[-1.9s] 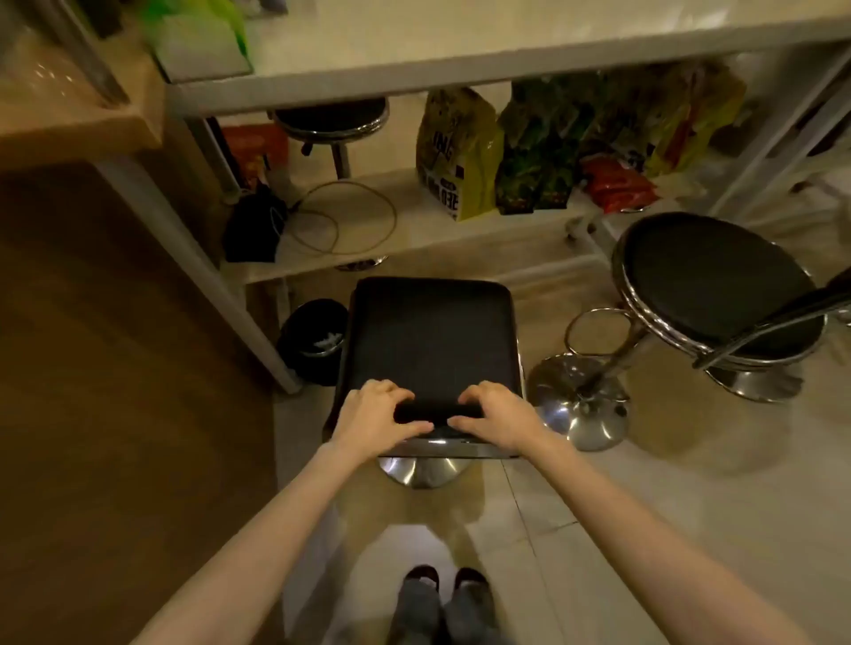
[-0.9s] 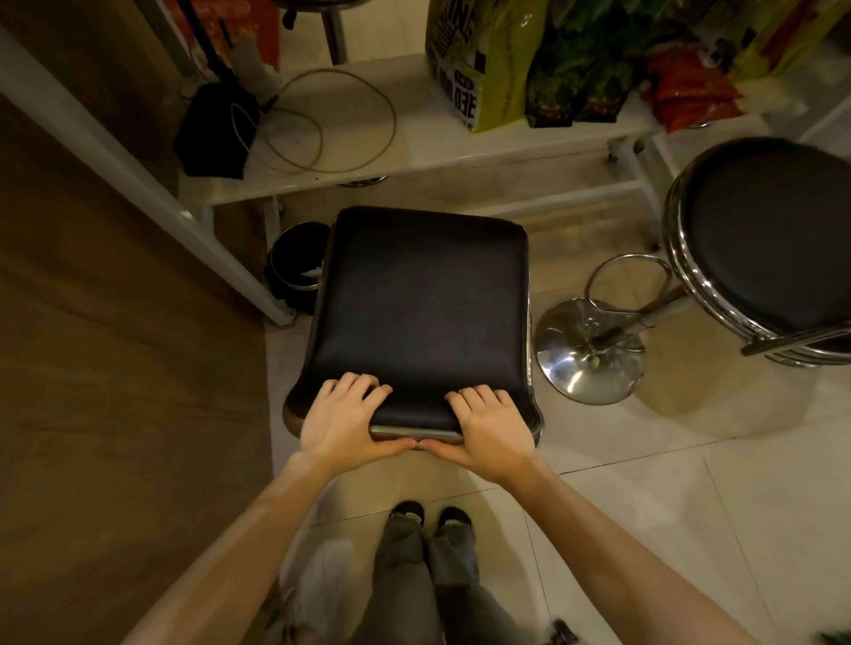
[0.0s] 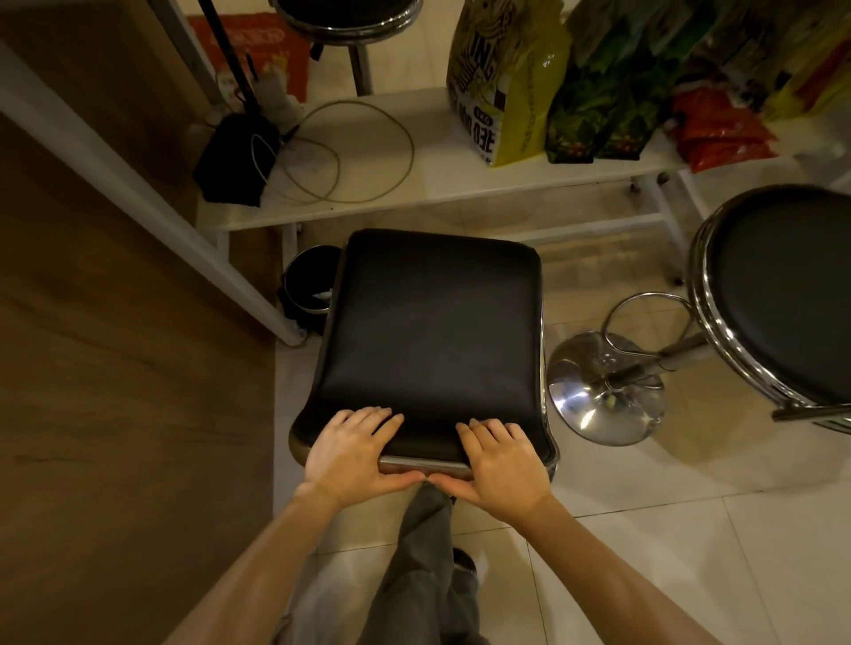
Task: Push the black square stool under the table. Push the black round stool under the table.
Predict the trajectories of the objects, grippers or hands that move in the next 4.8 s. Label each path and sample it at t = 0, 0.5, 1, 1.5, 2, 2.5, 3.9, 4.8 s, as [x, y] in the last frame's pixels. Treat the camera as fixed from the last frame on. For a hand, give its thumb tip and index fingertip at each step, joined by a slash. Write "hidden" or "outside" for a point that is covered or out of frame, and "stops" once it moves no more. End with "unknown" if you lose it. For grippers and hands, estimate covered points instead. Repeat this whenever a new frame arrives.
black square stool: [432, 346] [436, 347] [446, 322] [443, 292] [452, 285] [454, 284] [562, 289] [562, 289]
black round stool with chrome backrest: [785, 299] [785, 299] [785, 299] [785, 299] [785, 299] [785, 299] [814, 306] [816, 316]
left hand: [422, 459]/[394, 427] [436, 458]/[404, 428] [456, 424]/[421, 402] [451, 382]/[417, 368] [486, 379]/[445, 371] [487, 380]/[445, 359] outside outside
right hand: [433, 461]/[464, 438] [444, 460]/[473, 434] [465, 425]/[486, 399] [458, 384]/[482, 366] [491, 373]/[507, 353] [494, 378]/[498, 336] outside outside

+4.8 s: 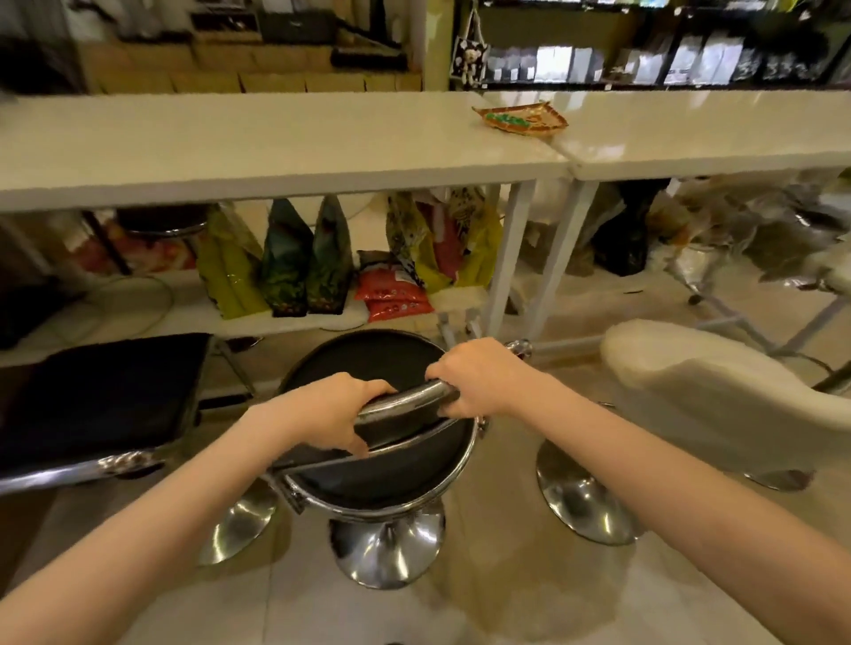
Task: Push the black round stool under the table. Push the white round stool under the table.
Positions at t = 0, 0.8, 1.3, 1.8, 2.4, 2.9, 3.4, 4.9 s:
black round stool with chrome backrest: [376, 423] [385, 413] [370, 381] [361, 346] [355, 336] [351, 339] [354, 340] [414, 326]
white round stool: [718, 392] [718, 392] [718, 392] [718, 392] [718, 392] [718, 392] [718, 392] [809, 377]
left hand: [372, 451]/[401, 389] [365, 390]/[363, 367] [345, 350]/[342, 331] [334, 302]/[333, 287] [328, 288]/[326, 275] [307, 289]/[307, 274] [313, 291]/[315, 273] outside
right hand: [432, 407]/[439, 391] [428, 371]/[426, 355] [404, 333]/[403, 320] [386, 293]/[386, 277] [377, 282]/[373, 267] [363, 285]/[362, 275] [369, 290]/[364, 269] outside

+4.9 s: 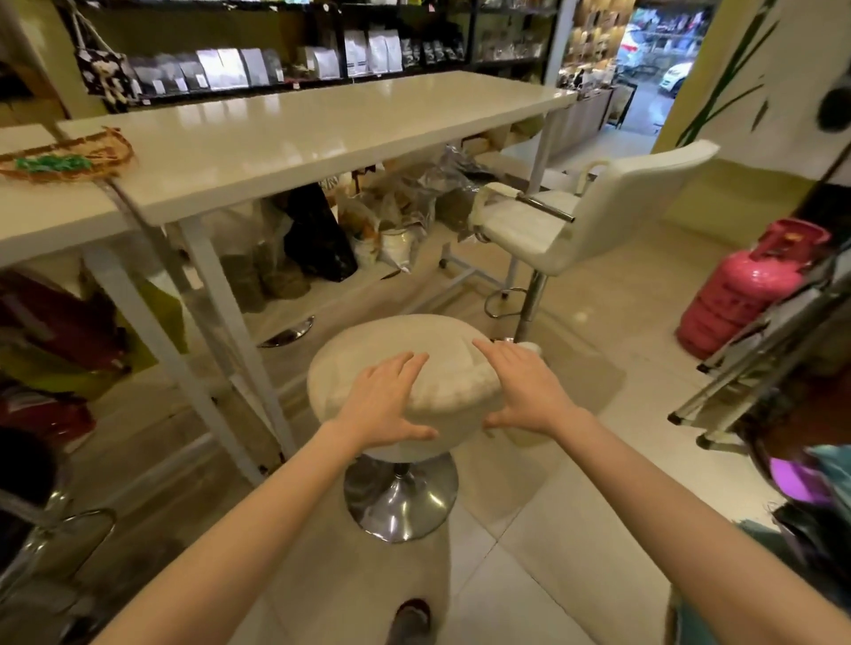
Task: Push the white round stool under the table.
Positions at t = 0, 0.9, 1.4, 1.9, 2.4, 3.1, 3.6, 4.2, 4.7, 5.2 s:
white round stool: [410, 379] [411, 378] [406, 380] [400, 374] [383, 353] [364, 335] stops
left hand: [440, 430]/[425, 347] [438, 437]/[428, 392] [439, 435]/[436, 391] [432, 416]/[435, 372] [406, 378]/[409, 340] [374, 345]/[378, 311] [388, 340]/[388, 309] [421, 328]/[413, 301] [420, 320]/[408, 298] [451, 299]/[412, 270]
right hand: [479, 427]/[474, 339] [489, 411]/[466, 371] [511, 399]/[481, 373] [502, 369]/[485, 364] [471, 335]/[455, 330] [437, 311]/[420, 303] [443, 314]/[423, 297] [461, 299]/[437, 284] [454, 297]/[428, 280] [464, 296]/[437, 258]

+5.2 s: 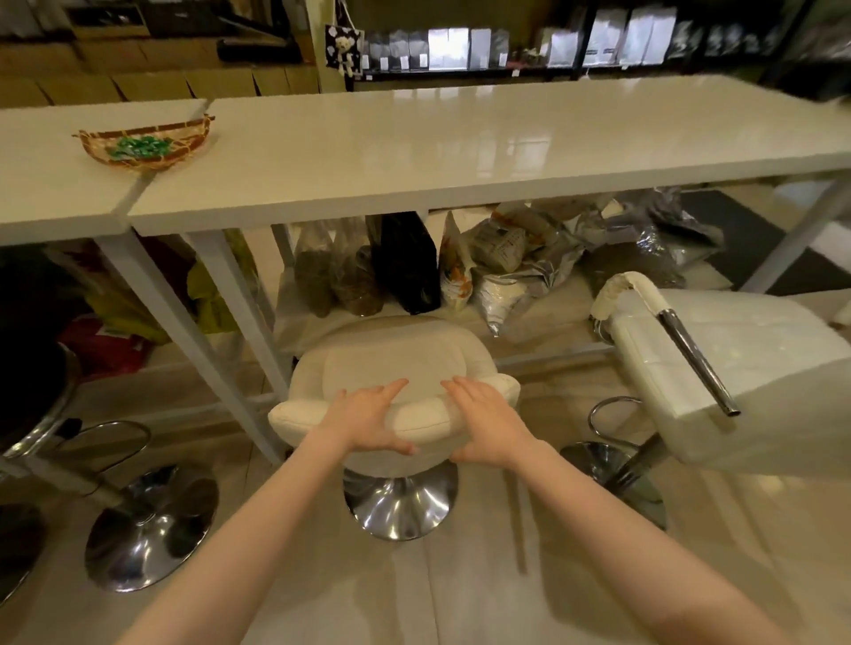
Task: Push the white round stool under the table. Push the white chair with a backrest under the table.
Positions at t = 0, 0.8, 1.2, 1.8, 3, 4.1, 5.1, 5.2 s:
white round stool: [395, 388] [581, 412] stops
white chair with backrest and armrests: [738, 379] [738, 379] [738, 379] [768, 393] [795, 388] [785, 342] [850, 345] outside
left hand: [419, 450]/[405, 375] outside outside outside outside outside outside outside
right hand: [449, 452]/[443, 376] outside outside outside outside outside outside outside

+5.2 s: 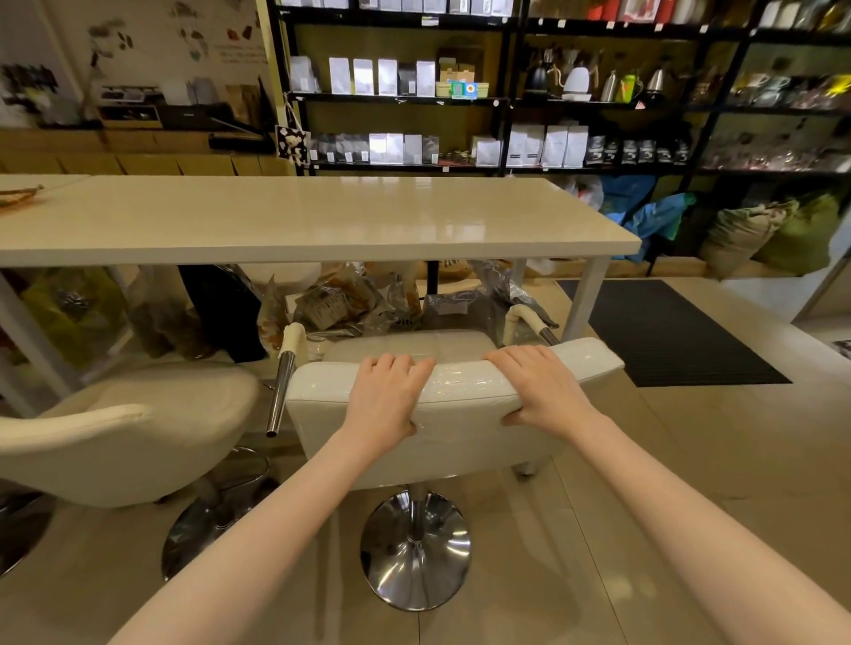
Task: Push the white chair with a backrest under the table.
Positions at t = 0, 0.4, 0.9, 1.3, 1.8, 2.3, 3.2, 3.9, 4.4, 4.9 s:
white chair with backrest and armrests: [439, 403] [434, 410] [423, 405] [454, 160] stops
left hand: [418, 422]/[429, 357] [397, 431]/[410, 364] [472, 381]/[437, 330] [622, 321]/[596, 264] [815, 278]/[762, 226] [822, 223]/[791, 193] [686, 168]/[674, 160] [574, 160]/[562, 155] [513, 157]/[502, 155] [476, 166]/[465, 164]
right hand: [500, 426]/[485, 359] [488, 432]/[473, 364] [459, 406]/[476, 327] [613, 331]/[640, 300] [797, 291]/[825, 265] [850, 238]/outside [705, 176]/[709, 157] [588, 165]/[583, 152] [523, 160]/[515, 150] [480, 161]/[469, 154]

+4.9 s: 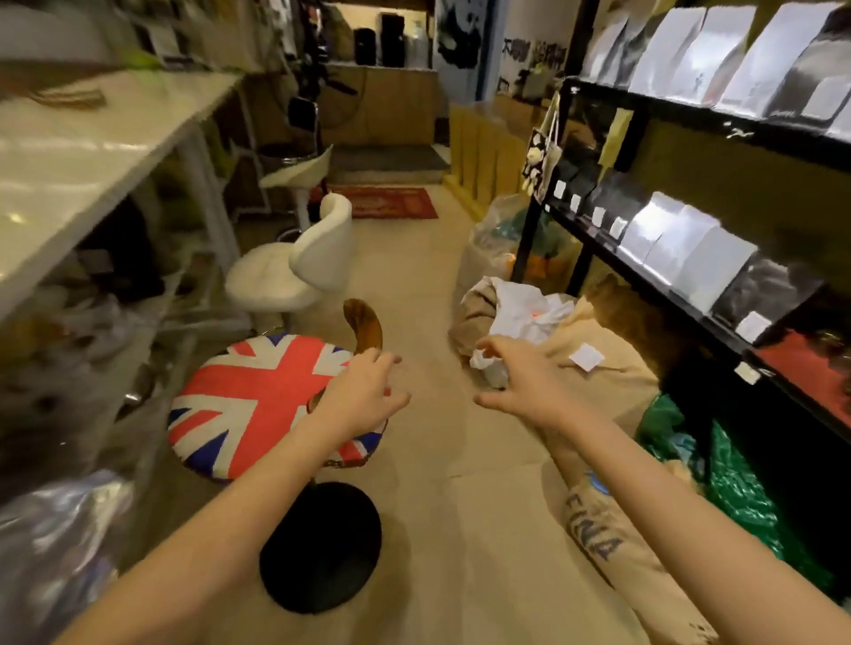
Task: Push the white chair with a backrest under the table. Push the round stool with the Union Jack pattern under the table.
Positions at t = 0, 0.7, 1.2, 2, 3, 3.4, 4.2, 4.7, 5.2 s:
Union Jack round stool: [273, 399] [299, 383] [300, 383] [273, 382] [172, 375] [169, 374] [172, 368] [171, 370] [177, 365]
left hand: [413, 386]/[402, 350] [397, 358]/[360, 338] [388, 363]/[353, 353] [349, 367]/[321, 368] [240, 358]/[208, 359] [239, 351]/[206, 355] [248, 331]/[220, 338] [248, 337]/[219, 345] [251, 309]/[192, 304]
right hand: [468, 395]/[475, 342] [389, 351]/[358, 322] [377, 360]/[362, 352] [347, 366]/[320, 350] [235, 360]/[212, 343] [235, 356]/[211, 342] [247, 333]/[219, 327] [245, 337]/[216, 331] [255, 323]/[192, 303]

